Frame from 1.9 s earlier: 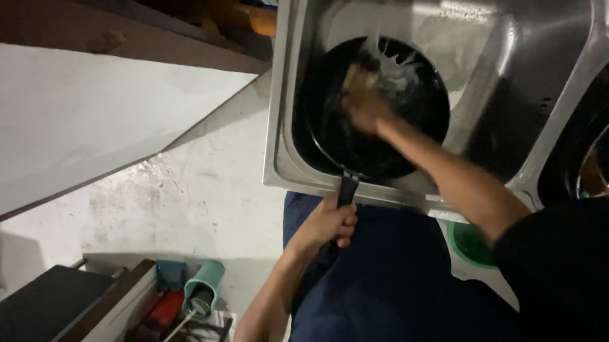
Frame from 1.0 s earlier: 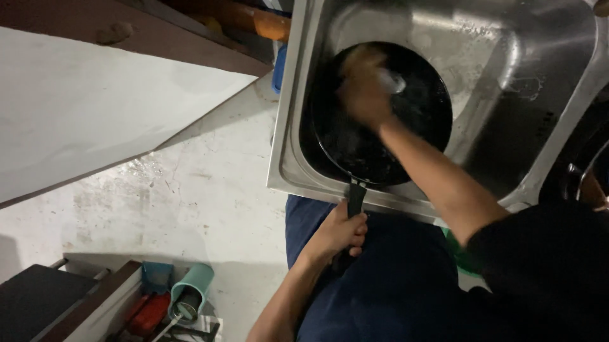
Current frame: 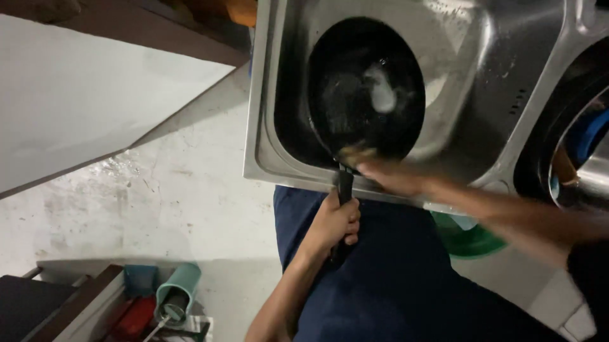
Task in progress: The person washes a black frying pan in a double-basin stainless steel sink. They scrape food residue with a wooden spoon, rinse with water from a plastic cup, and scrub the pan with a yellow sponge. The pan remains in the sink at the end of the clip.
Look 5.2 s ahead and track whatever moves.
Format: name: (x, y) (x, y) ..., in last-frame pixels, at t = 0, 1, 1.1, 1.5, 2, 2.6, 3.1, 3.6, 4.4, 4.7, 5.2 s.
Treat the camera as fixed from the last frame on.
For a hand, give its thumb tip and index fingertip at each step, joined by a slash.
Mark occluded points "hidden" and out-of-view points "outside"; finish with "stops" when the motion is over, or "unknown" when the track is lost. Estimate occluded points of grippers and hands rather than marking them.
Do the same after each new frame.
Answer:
black frying pan: (366, 93) (375, 115) (377, 112) (382, 115) (379, 118) (370, 113) (371, 111) (374, 111) (376, 104) (383, 104) (383, 115)
yellow sponge: (356, 156) (346, 100) (332, 131) (361, 96) (379, 133) (378, 119) (376, 98) (347, 118) (379, 151) (421, 135) (385, 49)
left hand: (359, 202)/(354, 201) (360, 211)/(356, 213) (361, 211)/(356, 212) (365, 211)/(360, 212) (367, 212)/(363, 211) (364, 210)/(359, 209) (365, 210)/(361, 212) (369, 209)/(363, 211) (365, 207)/(361, 209) (364, 207)/(359, 209) (362, 215)/(359, 216)
right hand: (360, 163)/(352, 161) (342, 125)/(338, 110) (340, 123)/(335, 108) (353, 132)/(346, 110) (378, 144)/(369, 116) (379, 124)/(373, 116) (381, 103)/(378, 106) (351, 111)/(344, 109) (371, 160)/(367, 150) (394, 160)/(398, 159) (371, 92)/(372, 64)

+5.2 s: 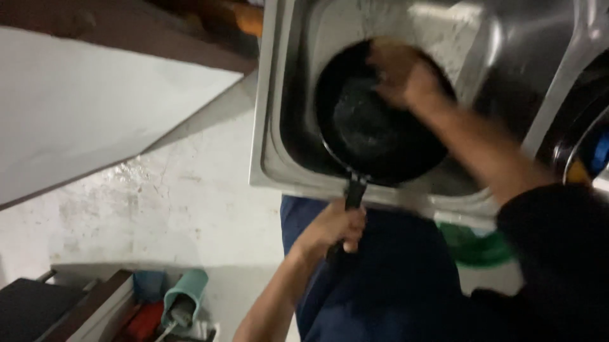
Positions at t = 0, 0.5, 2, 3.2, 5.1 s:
black frying pan: (384, 112) (384, 111) (373, 96) (361, 67) (457, 52)
yellow sponge: (386, 48) hidden (325, 113) hidden outside
left hand: (365, 214)/(363, 214) (368, 212)/(364, 215) (355, 200)/(351, 201) (310, 143)/(311, 156) (399, 151)/(396, 159)
right hand: (374, 92)/(374, 64) (323, 104)/(329, 69) (340, 131)/(334, 118) outside outside

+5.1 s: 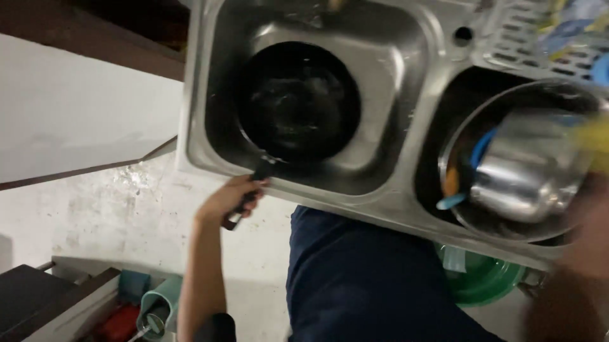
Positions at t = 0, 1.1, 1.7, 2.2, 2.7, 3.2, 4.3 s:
black frying pan: (298, 103) (270, 110) (278, 113) (276, 105) (286, 87) (299, 110) (298, 122)
yellow sponge: (592, 141) (290, 63) (301, 96) (260, 138) (361, 145) (368, 167) hidden
left hand: (262, 183)/(263, 190) (255, 197)/(254, 200) (259, 197)/(257, 200) (258, 192)/(255, 197) (251, 177)/(237, 164) (250, 179)/(239, 170) (251, 176)/(239, 178)
right hand: (479, 152)/(474, 139) (280, 102)/(280, 75) (287, 123)/(295, 101) (270, 153)/(267, 146) (362, 145)/(364, 138) (373, 160)/(380, 153) (351, 94)/(346, 90)

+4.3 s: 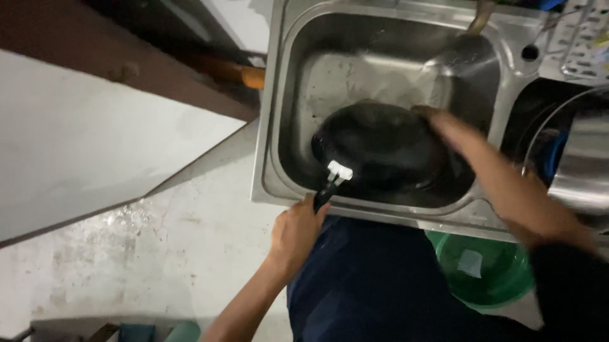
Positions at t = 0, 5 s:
translucent plastic cup: (469, 263) (458, 291)
right hand: (411, 116)/(402, 112) (468, 300)/(466, 300)

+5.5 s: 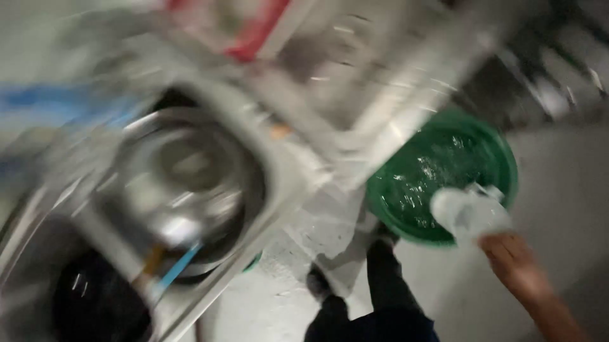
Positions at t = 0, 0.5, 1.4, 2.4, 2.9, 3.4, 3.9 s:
black frying pan: (100, 299) (100, 299) (100, 299) (100, 299) (87, 273) (34, 322) (2, 327)
translucent plastic cup: (468, 215) (322, 242) (52, 291) (36, 314) outside (216, 259) (389, 270)

